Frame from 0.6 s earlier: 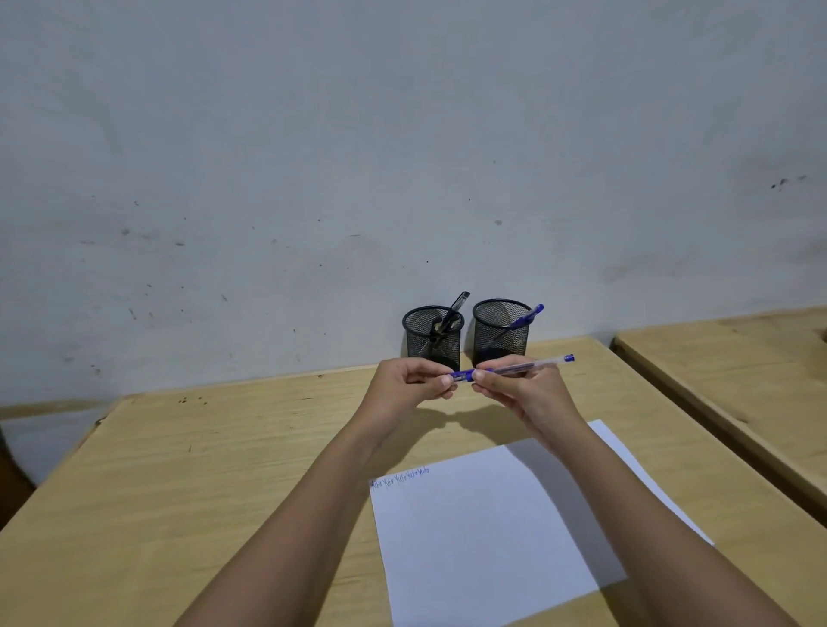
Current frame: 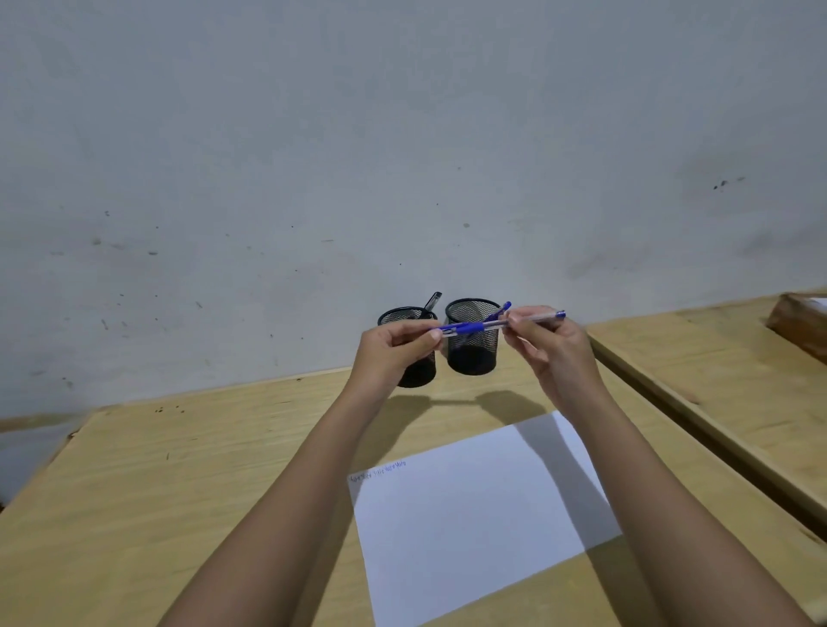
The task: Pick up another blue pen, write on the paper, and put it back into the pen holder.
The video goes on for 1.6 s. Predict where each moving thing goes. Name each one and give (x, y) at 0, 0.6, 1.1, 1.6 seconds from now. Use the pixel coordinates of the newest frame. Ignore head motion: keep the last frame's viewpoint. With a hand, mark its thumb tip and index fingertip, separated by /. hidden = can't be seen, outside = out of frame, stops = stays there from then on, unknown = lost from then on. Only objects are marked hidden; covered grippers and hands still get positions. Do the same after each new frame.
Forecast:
blue capped pen with clear barrel: (501, 323) (518, 348) (576, 291) (510, 298)
left hand: (440, 336)/(443, 327) (483, 309)/(482, 304) (501, 343)/(449, 306) (494, 326)/(442, 299)
right hand: (509, 319)/(511, 317) (513, 369)/(517, 357) (561, 287)/(565, 290) (503, 297)/(504, 294)

